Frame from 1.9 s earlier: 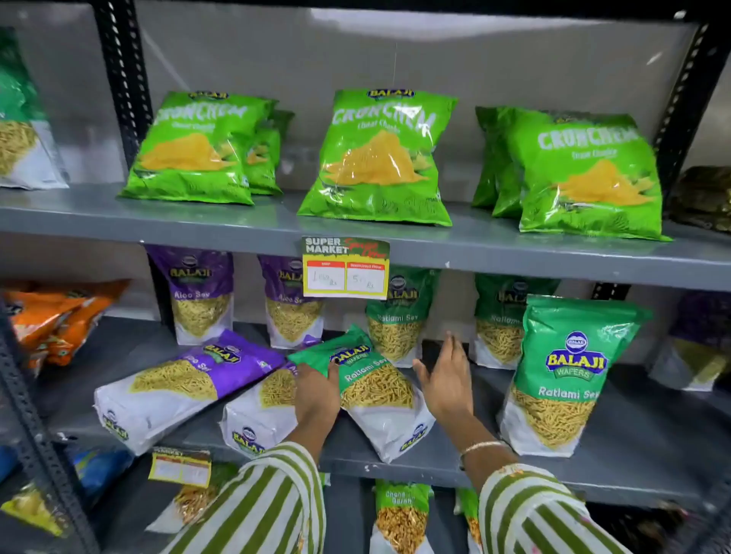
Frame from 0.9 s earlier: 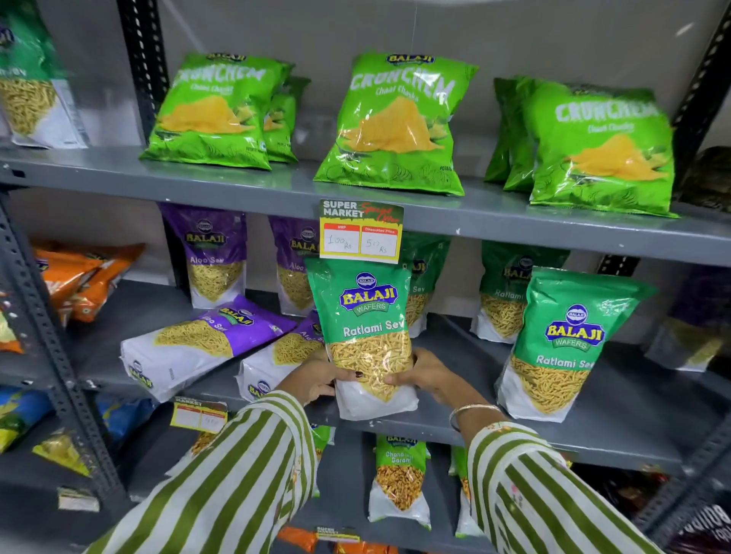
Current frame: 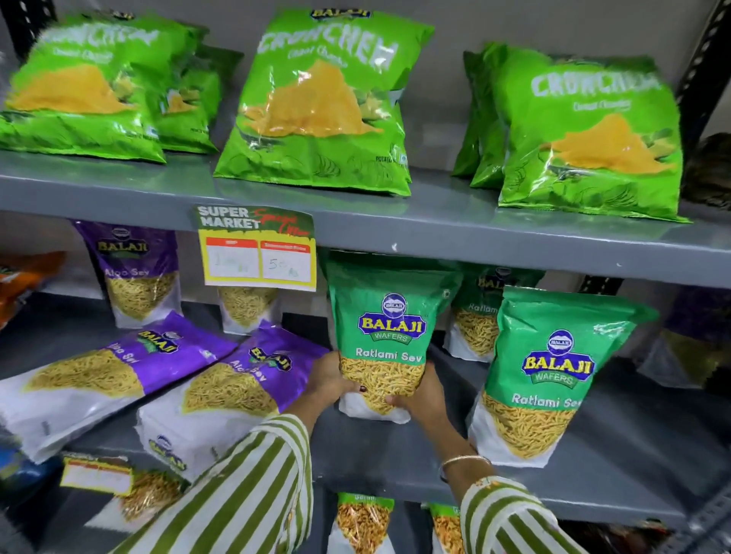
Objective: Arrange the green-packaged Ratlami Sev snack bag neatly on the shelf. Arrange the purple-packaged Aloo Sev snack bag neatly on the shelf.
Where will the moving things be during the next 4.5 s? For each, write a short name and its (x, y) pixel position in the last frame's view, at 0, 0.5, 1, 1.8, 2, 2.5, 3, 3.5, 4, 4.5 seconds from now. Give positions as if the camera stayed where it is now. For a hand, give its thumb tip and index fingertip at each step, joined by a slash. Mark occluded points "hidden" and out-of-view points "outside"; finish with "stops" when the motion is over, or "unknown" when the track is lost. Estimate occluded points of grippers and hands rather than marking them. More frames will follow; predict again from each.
purple Aloo Sev snack bag: (230, 396) (230, 396) (242, 393) (223, 333) (228, 331) (259, 333) (255, 328) stops
purple Aloo Sev snack bag: (103, 379) (103, 379) (103, 379) (103, 379) (103, 379) (103, 379) (103, 379) (111, 380) (89, 357) (72, 318)
left hand: (359, 387)/(350, 361) (302, 367)/(287, 339) (198, 391)/(198, 406) (174, 396)/(180, 364) (190, 390)/(190, 359) (238, 384)/(230, 349) (187, 369)/(179, 340) (54, 372)/(62, 384) (13, 404)/(26, 394) (4, 392)/(16, 354)
right hand: (386, 400)/(413, 371) (385, 407)/(402, 407) (226, 406)/(232, 428) (208, 401)/(251, 365) (223, 392)/(266, 357) (265, 387)/(304, 349) (267, 390)/(295, 385) (46, 386)/(84, 414) (30, 408)/(49, 404) outside/(89, 339)

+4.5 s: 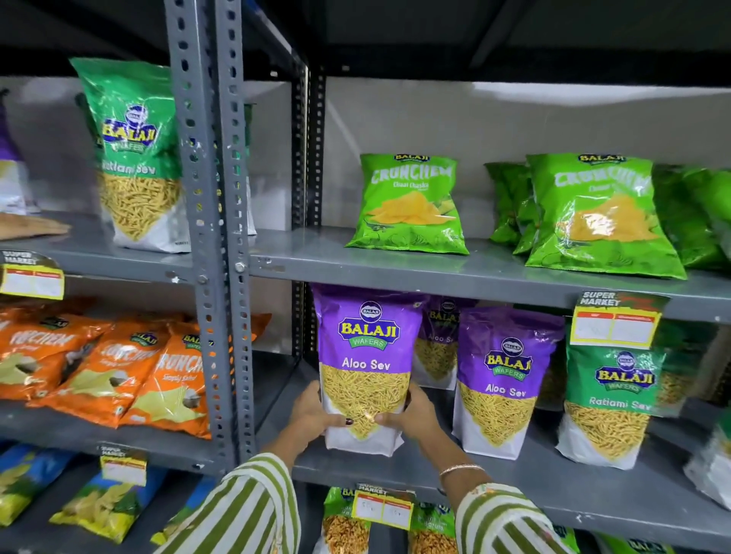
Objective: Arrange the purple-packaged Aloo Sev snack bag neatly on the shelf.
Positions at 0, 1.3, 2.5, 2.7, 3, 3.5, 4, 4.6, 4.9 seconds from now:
purple Aloo Sev snack bag: (503, 382) (503, 382) (503, 382) (503, 382) (503, 382) (503, 382) (491, 383) (456, 384) (451, 385)
purple Aloo Sev snack bag: (365, 369) (384, 369) (329, 368) stops
left hand: (352, 427)/(331, 397) (361, 429)/(351, 406) (314, 433)/(297, 410) (314, 428)/(299, 406) (309, 430)/(294, 404) (424, 444)/(394, 395) (485, 433)/(448, 408) (450, 432)/(413, 408) (447, 436)/(412, 411)
right hand: (369, 419)/(389, 387) (382, 430)/(400, 407) (335, 344)/(383, 335) (326, 418)/(349, 397) (330, 428)/(350, 406) (480, 420)/(525, 434) (489, 433)/(500, 413) (451, 313)/(454, 313) (434, 308)/(436, 303)

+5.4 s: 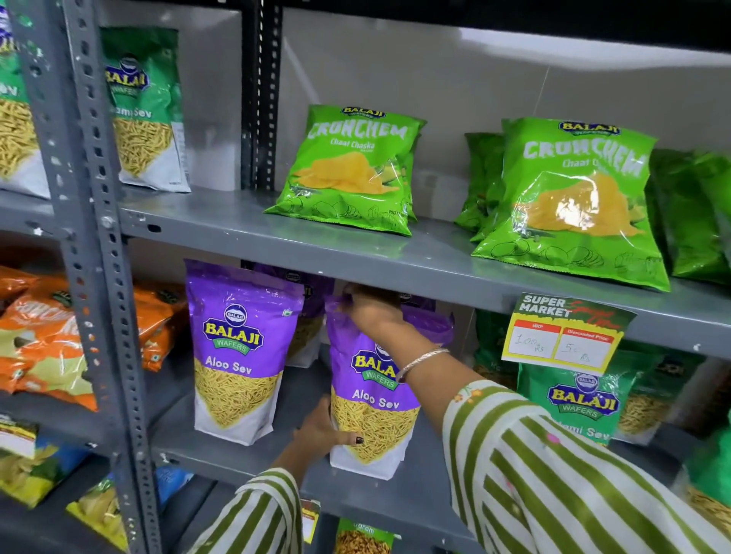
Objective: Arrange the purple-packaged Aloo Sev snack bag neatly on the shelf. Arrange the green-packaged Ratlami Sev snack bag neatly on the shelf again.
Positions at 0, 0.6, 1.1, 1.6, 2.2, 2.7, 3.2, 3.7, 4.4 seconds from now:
green Ratlami Sev snack bag: (573, 407) (573, 407) (573, 407) (573, 407) (541, 419) (530, 429) (529, 430) (521, 427) (521, 428)
left hand: (363, 440)/(339, 406) (359, 454)/(340, 420) (353, 457)/(321, 406) (496, 471)/(464, 421) (533, 493)/(496, 455) (510, 490)/(474, 454) (507, 490)/(471, 455) (496, 496)/(470, 461) (501, 502)/(472, 466)
right hand: (336, 303)/(346, 293) (391, 395)/(435, 388) (373, 460)/(403, 428) (548, 461)/(591, 463) (553, 493)/(557, 464) (567, 369)/(593, 350) (565, 353)/(551, 356) (536, 503)/(547, 464) (542, 514)/(551, 479)

